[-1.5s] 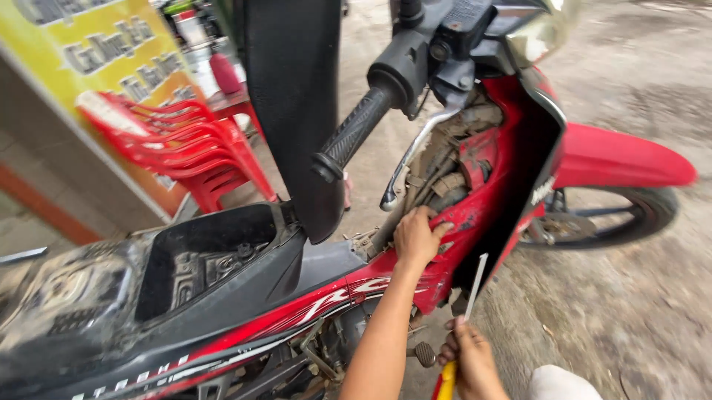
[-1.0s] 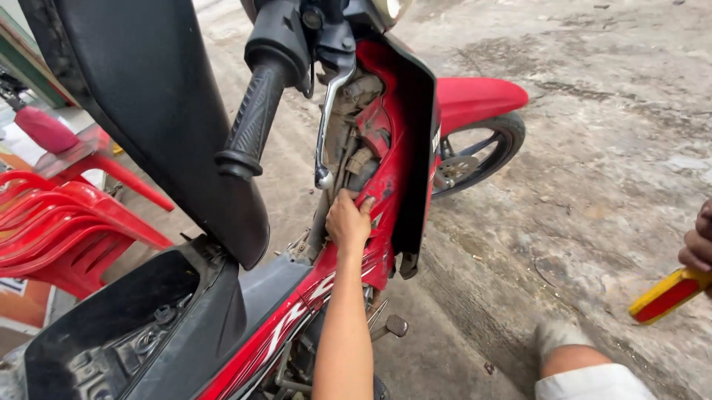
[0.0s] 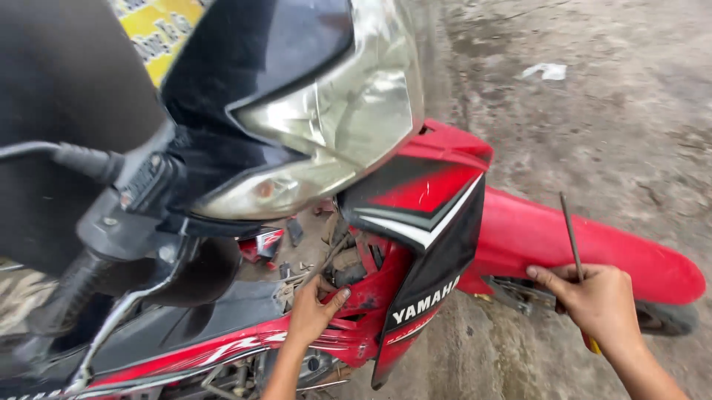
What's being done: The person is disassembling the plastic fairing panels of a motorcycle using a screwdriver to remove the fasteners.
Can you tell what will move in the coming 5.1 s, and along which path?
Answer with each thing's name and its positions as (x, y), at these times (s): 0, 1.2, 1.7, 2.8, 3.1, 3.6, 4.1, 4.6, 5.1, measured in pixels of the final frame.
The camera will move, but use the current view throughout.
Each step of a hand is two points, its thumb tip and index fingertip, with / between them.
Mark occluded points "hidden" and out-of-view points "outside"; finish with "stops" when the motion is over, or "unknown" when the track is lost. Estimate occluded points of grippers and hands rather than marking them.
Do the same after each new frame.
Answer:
yellow and red screwdriver: (581, 283) (584, 184) (579, 171) (538, 208) (541, 238) (534, 233) (538, 228) (541, 219) (537, 208)
front wheel with red fender: (578, 256) (599, 205) (577, 175) (546, 184) (555, 184) stops
left hand: (348, 290)/(332, 296) (335, 285)/(333, 300) (324, 298)/(329, 308) (457, 273)/(425, 295) (536, 201)/(508, 195) (494, 192)/(485, 185) (501, 177)/(489, 173) (502, 180)/(489, 177) (499, 178)/(483, 176)
right hand: (530, 270)/(542, 290) (543, 185)/(584, 207) (539, 188)/(593, 186) (515, 211)/(513, 210) (536, 241)/(524, 217) (567, 251)/(546, 233) (566, 241)/(547, 223) (570, 234)/(550, 215) (557, 222)/(543, 205)

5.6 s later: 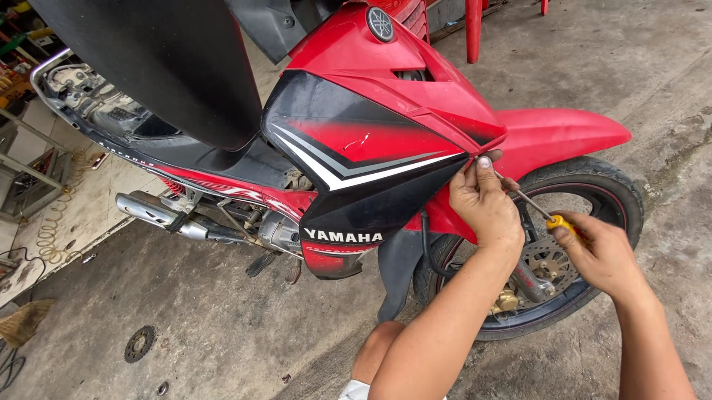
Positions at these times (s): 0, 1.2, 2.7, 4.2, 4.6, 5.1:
yellow and red screwdriver: (550, 219) (535, 211) (532, 203) (545, 208) (547, 201) (544, 198)
left hand: (481, 161)/(484, 153) (484, 161)/(482, 152) (486, 160)/(496, 155) (486, 159)/(499, 150) (487, 160)/(503, 153) (489, 162)/(502, 155)
right hand: (554, 235)/(560, 214) (534, 219)/(540, 209) (541, 219)/(530, 191) (536, 209)/(539, 200) (551, 207)/(545, 194) (554, 211)/(544, 194)

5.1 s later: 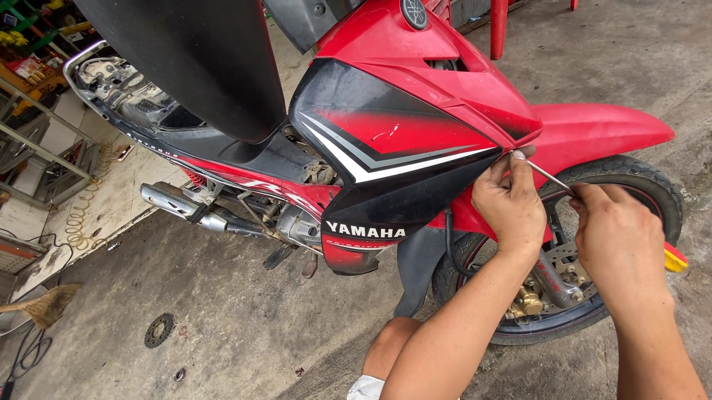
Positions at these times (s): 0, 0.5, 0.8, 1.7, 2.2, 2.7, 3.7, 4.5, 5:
yellow and red screwdriver: (574, 196) (586, 204) (574, 198) (614, 195) (627, 214) (593, 236) (525, 197) hidden hidden
red and black Yamaha side fairing panel: (376, 181) (376, 181) (376, 181) (376, 181) (376, 181) (376, 181) (391, 181) hidden hidden
left hand: (517, 156)/(531, 148) (524, 153)/(527, 151) (523, 153)/(523, 154) (505, 158)/(516, 148) (528, 160)/(541, 167) (483, 160)/(508, 181) (468, 163)/(472, 179) (285, 232)/(291, 234) (281, 236)/(287, 242)
right hand: (584, 209)/(573, 191) (571, 203)/(581, 191) (594, 222)/(573, 192) (607, 207)/(611, 185) (614, 212)/(609, 186) (579, 209)/(561, 198) (514, 147)/(517, 175) unknown

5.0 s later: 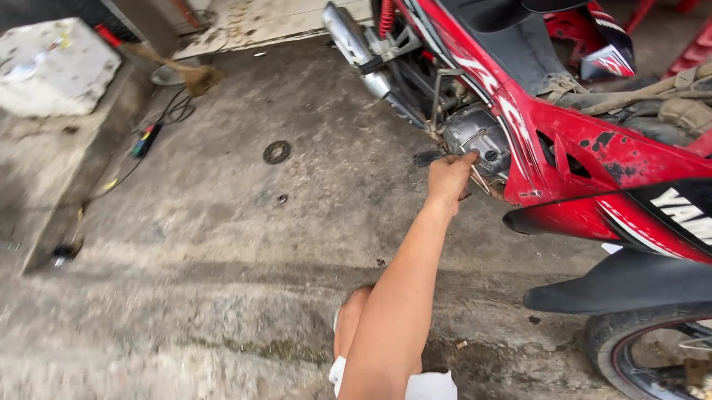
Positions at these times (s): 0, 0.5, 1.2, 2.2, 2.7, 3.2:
yellow and red screwdriver: hidden (551, 328) (483, 236) (459, 249) (469, 327) (497, 374)
red and black Yamaha side fairing panel: hidden (623, 211) (553, 179) (547, 200) (576, 301) (591, 268)
left hand: (476, 154)/(474, 163) (484, 107)/(479, 126) (474, 98)/(477, 124) (452, 113)/(457, 120) (469, 143)/(460, 152) (504, 207)/(545, 213)

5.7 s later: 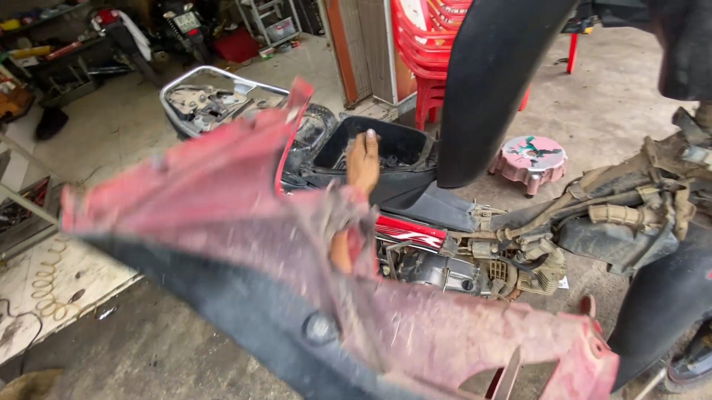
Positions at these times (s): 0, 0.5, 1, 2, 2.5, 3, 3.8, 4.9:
yellow and red screwdriver: hidden hidden (430, 399) hidden hidden (416, 355) outside (353, 364)
red and black Yamaha side fairing panel: hidden hidden outside (265, 382) (266, 372) (280, 357) outside outside
small dark gray plastic fragment: hidden hidden hidden outside outside outside outside (343, 351)
left hand: (373, 145)/(384, 163) (391, 183)/(380, 161) (282, 396)/(273, 374) outside outside (237, 395)/(250, 382) outside outside

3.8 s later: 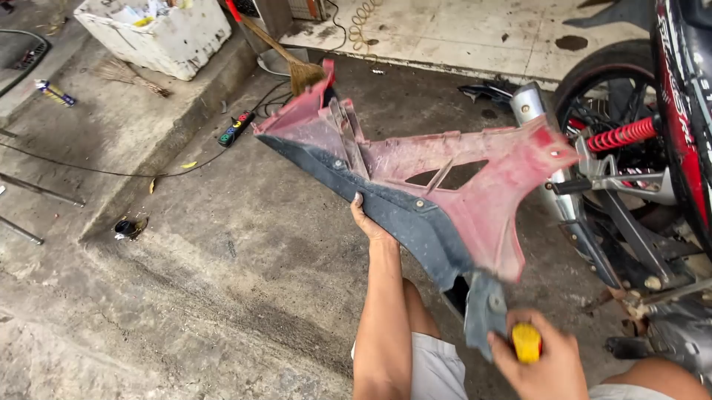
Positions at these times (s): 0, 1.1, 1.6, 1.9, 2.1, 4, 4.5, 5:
yellow and red screwdriver: (526, 342) (598, 305) (582, 320) (584, 288) (586, 262) (557, 208) (562, 238) (564, 251)
red and black Yamaha side fairing panel: (406, 183) (396, 185) (398, 190) (404, 193) (412, 196) (426, 196) (429, 198) (439, 204)
small dark gray plastic fragment: (485, 313) (547, 274) (612, 232) (569, 134) (300, 189) (268, 252) stops
left hand: (359, 195)/(369, 192) (347, 204)/(353, 202) (347, 203)/(357, 197) (355, 204)/(366, 198) (359, 203)/(371, 199) (385, 204)/(395, 195) (401, 210)/(394, 196) (410, 215)/(408, 207)
right hand: (491, 339)/(510, 332) (564, 297)/(581, 269) (621, 265)/(616, 280) (591, 226)/(578, 220) (594, 223)/(575, 190) (653, 124)/(604, 140) unknown

